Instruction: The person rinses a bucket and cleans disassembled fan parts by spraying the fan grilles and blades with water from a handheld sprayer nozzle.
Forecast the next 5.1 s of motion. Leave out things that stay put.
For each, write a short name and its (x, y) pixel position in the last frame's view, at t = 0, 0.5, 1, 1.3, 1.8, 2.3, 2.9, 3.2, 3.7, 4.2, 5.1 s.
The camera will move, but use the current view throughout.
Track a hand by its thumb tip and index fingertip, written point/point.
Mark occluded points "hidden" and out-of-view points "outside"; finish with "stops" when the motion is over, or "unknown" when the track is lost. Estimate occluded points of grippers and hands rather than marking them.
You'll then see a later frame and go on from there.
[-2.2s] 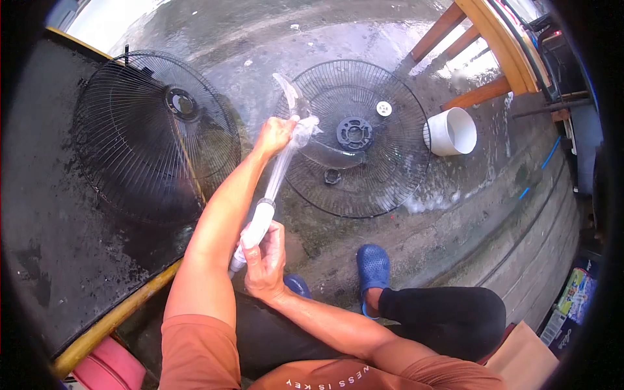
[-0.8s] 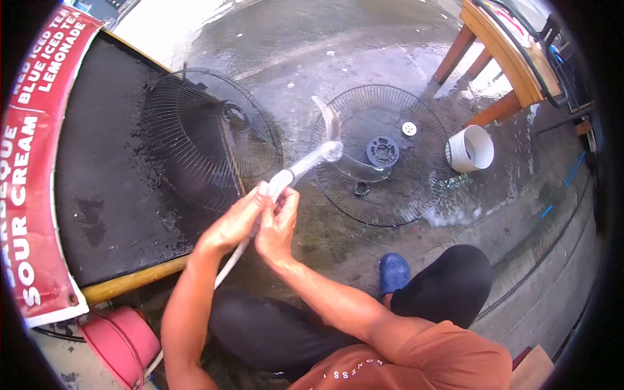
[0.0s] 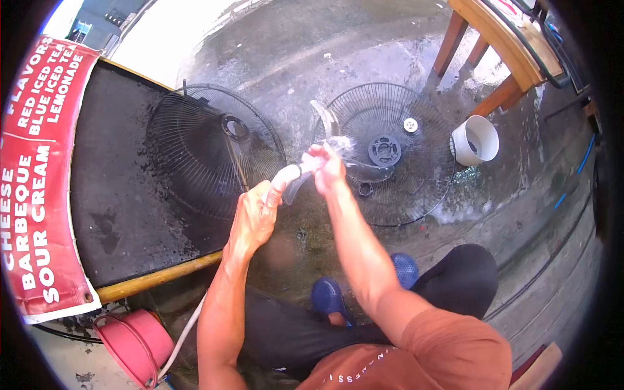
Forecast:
white handheld sprayer with hose: (283, 179) (289, 180) (279, 174) (280, 175) (279, 173) (269, 171) (220, 174) (219, 173) (208, 178) (216, 175) (265, 186)
translucent plastic fan blade: (333, 151) (332, 157) (325, 159) (322, 159) (321, 161) (320, 155) (296, 127) (287, 143) (267, 143) (266, 150) (266, 150)
black plastic ring nut: (366, 189) (366, 189) (366, 189) (366, 189) (366, 189) (366, 189) (366, 189) (366, 189) (366, 189) (366, 189) (352, 171)
left hand: (280, 180)/(276, 202) (290, 181)/(280, 199) (278, 178)/(268, 197) (277, 176)/(268, 200) (277, 175)/(272, 195) (267, 171)/(259, 196) (216, 174)/(224, 202) (214, 172)/(224, 200) (200, 178)/(215, 207) (210, 175)/(222, 203) (252, 184)/(260, 214)
right hand: (327, 143)/(313, 146) (326, 157)/(332, 138) (326, 172)/(329, 144) (324, 170)/(325, 142) (327, 171)/(319, 143) (327, 161)/(316, 139) (284, 138)/(283, 134) (285, 133)/(285, 131) (261, 129)/(261, 124) (224, 143)/(233, 123) (359, 180)/(364, 172)

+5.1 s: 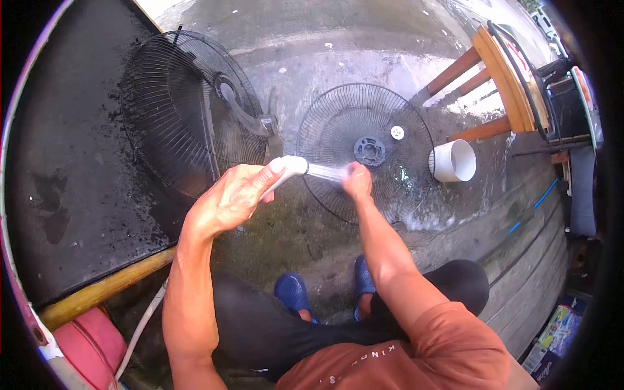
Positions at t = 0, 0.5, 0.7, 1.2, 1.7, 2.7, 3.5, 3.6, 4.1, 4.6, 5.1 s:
white handheld sprayer with hose: (288, 167) (288, 161) (294, 163) (285, 154) (286, 154) (288, 145) (280, 148) (285, 148) (285, 147) (282, 147) (280, 151)
round white fan blade cap: (397, 133) (397, 133) (397, 133) (397, 133) (397, 133) (332, 142) (306, 147) (308, 150) (307, 151) (311, 148) (287, 179)
black plastic ring nut: (329, 164) (332, 153) (323, 160) (320, 161) (318, 162) (332, 155) hidden hidden hidden (312, 159) (287, 186)
left hand: (278, 162)/(267, 200) (285, 158)/(267, 192) (291, 159)/(273, 194) (284, 152)/(260, 187) (283, 153)/(266, 184) (280, 142)/(270, 180) (277, 146)/(261, 178) (279, 147)/(263, 177) (277, 144)/(259, 181) (284, 146)/(254, 177) (281, 148)/(257, 180)
right hand: (342, 175)/(348, 169) (323, 149)/(327, 149) (318, 144)/(312, 145) (320, 146)/(311, 147) (315, 147)/(312, 154) (337, 137)/(330, 135) (305, 133)/(301, 132) (300, 133)/(298, 134) (308, 140)/(304, 135) (313, 138)/(306, 140) (284, 173)/(286, 167)

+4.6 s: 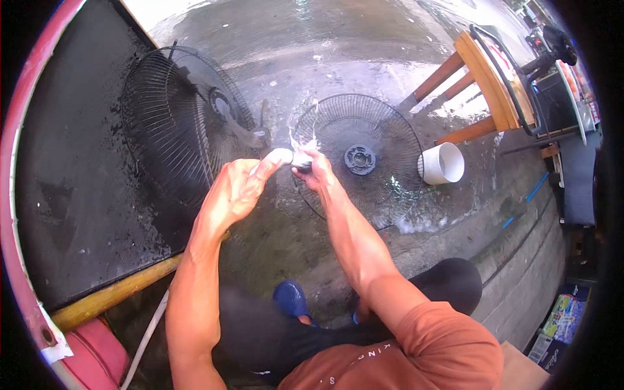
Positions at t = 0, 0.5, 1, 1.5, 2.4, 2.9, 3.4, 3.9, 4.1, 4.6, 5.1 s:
white handheld sprayer with hose: (278, 158) (275, 162) (273, 163) (259, 147) (201, 127) (228, 130) (250, 139) (253, 127) (255, 125) (280, 151) (290, 151)
wire fan grille with slotted hub: (360, 159) (360, 159) (360, 159) (354, 133) (317, 117) (334, 100) (334, 134) (341, 133) stops
round white fan blade cap: (303, 158) (282, 189) (281, 226) stops
black plastic ring nut: (304, 169) (282, 196) (286, 204) (290, 213) stops
left hand: (279, 157)/(252, 186) (277, 159)/(255, 189) (274, 159)/(247, 192) (241, 153)/(252, 172) (182, 145)/(199, 161) (204, 139)/(218, 168) (254, 138)/(238, 158) (247, 134)/(244, 152) (249, 137)/(243, 149) (260, 153)/(276, 171) (271, 152)/(282, 172)
right hand: (304, 149)/(299, 151) (278, 183)/(280, 178) (298, 214)/(304, 196) (326, 136)/(327, 136) (286, 80)/(296, 81) (307, 113)/(327, 124) (310, 200)/(316, 194) (309, 160)/(305, 163) (312, 142)/(305, 142) (361, 130)/(347, 122) (378, 139)/(376, 139)

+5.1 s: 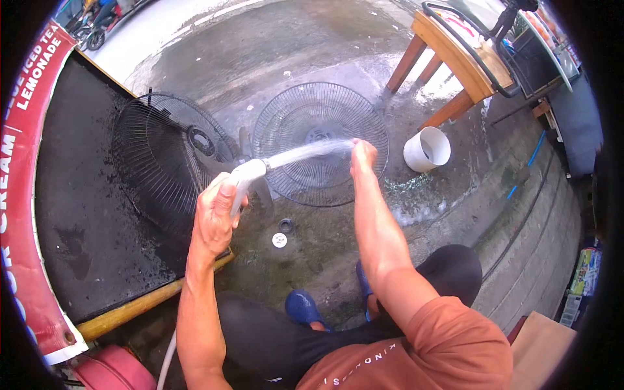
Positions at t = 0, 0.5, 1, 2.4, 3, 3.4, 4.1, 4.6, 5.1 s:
white handheld sprayer with hose: (247, 174) (238, 175) (231, 176) (262, 217) (280, 230) (283, 234) (272, 218) (245, 202) (248, 218)
left hand: (226, 179)/(247, 192) (216, 201)/(236, 187) (202, 198)/(237, 192) (276, 167)/(275, 173) (325, 153)/(325, 161) (335, 158)/(333, 171) (260, 200)/(283, 224) (223, 186)/(259, 196) (218, 211)/(241, 235)
right hand: (352, 140)/(351, 141) (359, 166)/(359, 162) (358, 167)/(359, 163) (251, 223)/(263, 215) (261, 241)/(282, 226) (261, 242)/(285, 228) (250, 222)/(278, 216) (229, 222)/(253, 203) (289, 133)/(284, 133)

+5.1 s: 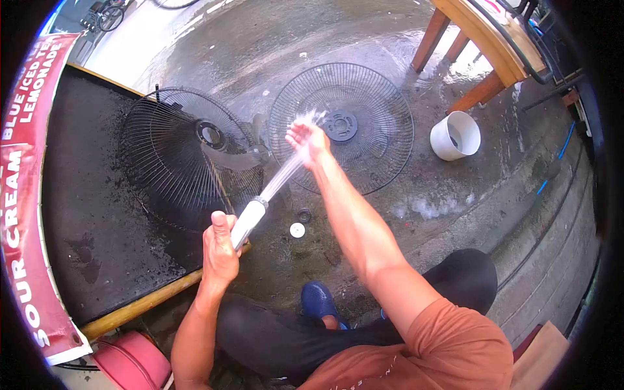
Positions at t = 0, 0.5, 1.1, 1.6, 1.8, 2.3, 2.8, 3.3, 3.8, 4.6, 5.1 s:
white handheld sprayer with hose: (248, 220) (244, 215) (224, 221) (214, 236) (211, 249) (226, 255) (221, 254) (221, 223) (260, 212) (297, 228) (265, 222)
wire fan grille with slotted hub: (340, 126) (340, 126) (338, 91) (325, 65) (323, 91) (235, 111) (211, 135) (221, 119) stops
left hand: (213, 216)/(243, 235) (214, 205)/(231, 234) (185, 214)/(216, 232) (178, 227)/(211, 246) (172, 239)/(208, 254) (191, 240)/(222, 262) (185, 239)/(216, 263) (191, 218)/(220, 239) (243, 201)/(255, 222) (340, 147)/(332, 154) (288, 121)/(279, 128)
right hand: (300, 121)/(296, 121) (309, 196)/(315, 178) (317, 102)/(312, 99) outside (245, 93)/(254, 69) (213, 157)/(204, 150) (182, 192)/(170, 192) (275, 137)/(266, 145) (249, 230)/(255, 220) (287, 241)/(288, 229) (261, 241)/(258, 223)

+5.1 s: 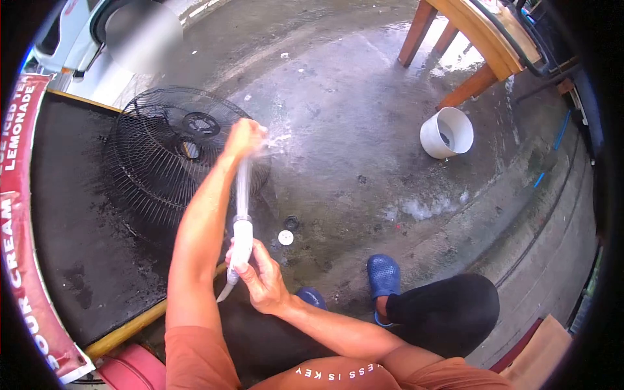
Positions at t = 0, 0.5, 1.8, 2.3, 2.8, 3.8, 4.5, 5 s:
white handheld sprayer with hose: (241, 244) (189, 204) (91, 375) hidden hidden hidden hidden hidden
left hand: (266, 130)/(258, 136) (151, 130)/(153, 135) (95, 337)/(151, 360) unknown
right hand: (237, 264)/(235, 243) (184, 221)/(181, 214) unknown

